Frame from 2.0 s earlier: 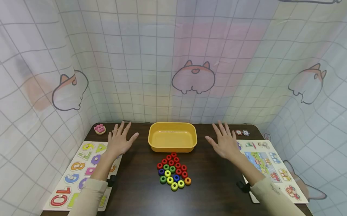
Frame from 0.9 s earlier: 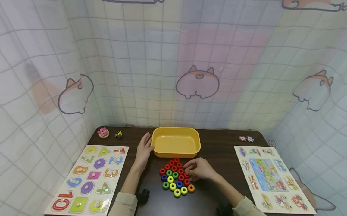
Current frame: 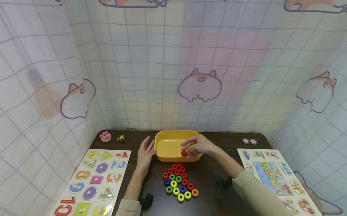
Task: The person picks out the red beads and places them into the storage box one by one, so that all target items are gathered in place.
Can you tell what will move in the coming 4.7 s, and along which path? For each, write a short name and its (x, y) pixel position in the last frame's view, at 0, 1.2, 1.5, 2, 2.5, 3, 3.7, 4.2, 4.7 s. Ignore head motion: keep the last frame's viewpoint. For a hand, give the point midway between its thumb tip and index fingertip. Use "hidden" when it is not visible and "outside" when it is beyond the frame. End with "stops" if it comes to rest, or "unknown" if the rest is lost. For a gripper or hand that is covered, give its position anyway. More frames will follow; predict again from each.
red bead: (184, 153) (162, 144) stops
red bead: (184, 182) (184, 182) (184, 182) (184, 182) (184, 182) (184, 184) (184, 182) (177, 145) (167, 143)
right hand: (183, 146) (163, 139) (166, 137) (180, 159) (184, 176) (182, 179) (182, 175) (176, 141) (168, 138)

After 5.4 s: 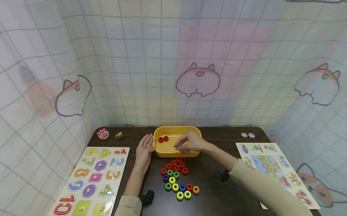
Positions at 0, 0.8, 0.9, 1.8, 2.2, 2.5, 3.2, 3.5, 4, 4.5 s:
red bead: (185, 171) (186, 175) (185, 174) (175, 138) stops
red bead: (189, 187) (189, 187) (189, 187) (189, 187) (189, 187) (189, 187) (190, 188) (190, 184) (182, 141) (177, 138)
right hand: (177, 147) (184, 169) (183, 168) (174, 133) (174, 133) (176, 137) (188, 182) (187, 177) (180, 137) (177, 134)

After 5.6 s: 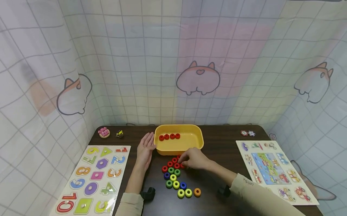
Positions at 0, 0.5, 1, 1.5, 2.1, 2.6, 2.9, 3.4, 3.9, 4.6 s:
red bead: (183, 165) (183, 155) (184, 135) stops
red bead: (179, 157) (179, 157) (179, 157) (179, 157) (179, 158) (184, 163) (187, 165) (184, 164) (166, 141) (162, 143)
right hand: (180, 161) (181, 149) (183, 131) (181, 132) (177, 158) (181, 160) (184, 161) (181, 157) (165, 136) (166, 140)

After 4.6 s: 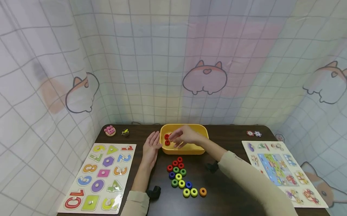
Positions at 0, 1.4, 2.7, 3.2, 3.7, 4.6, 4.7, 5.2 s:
red bead: (181, 166) (174, 141) stops
red bead: (175, 163) (175, 163) (176, 165) (177, 153) (179, 141) stops
red bead: (170, 168) (170, 168) (170, 168) (170, 168) (170, 168) (168, 172) (168, 172) (174, 150)
right hand: (171, 139) (173, 136) (174, 162) (175, 149) (178, 136) (166, 167) (166, 167) (172, 146)

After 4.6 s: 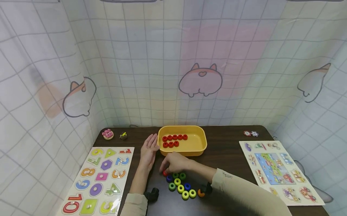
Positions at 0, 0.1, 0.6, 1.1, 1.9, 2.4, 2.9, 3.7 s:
red bead: (165, 173) (165, 174) (171, 152) (181, 142) stops
red bead: (177, 159) (177, 159) (177, 159) (177, 159) (177, 159) (177, 161) (178, 166) (184, 142)
right hand: (163, 169) (163, 169) (169, 148) (180, 138) (176, 154) (175, 160) (176, 162) (182, 138)

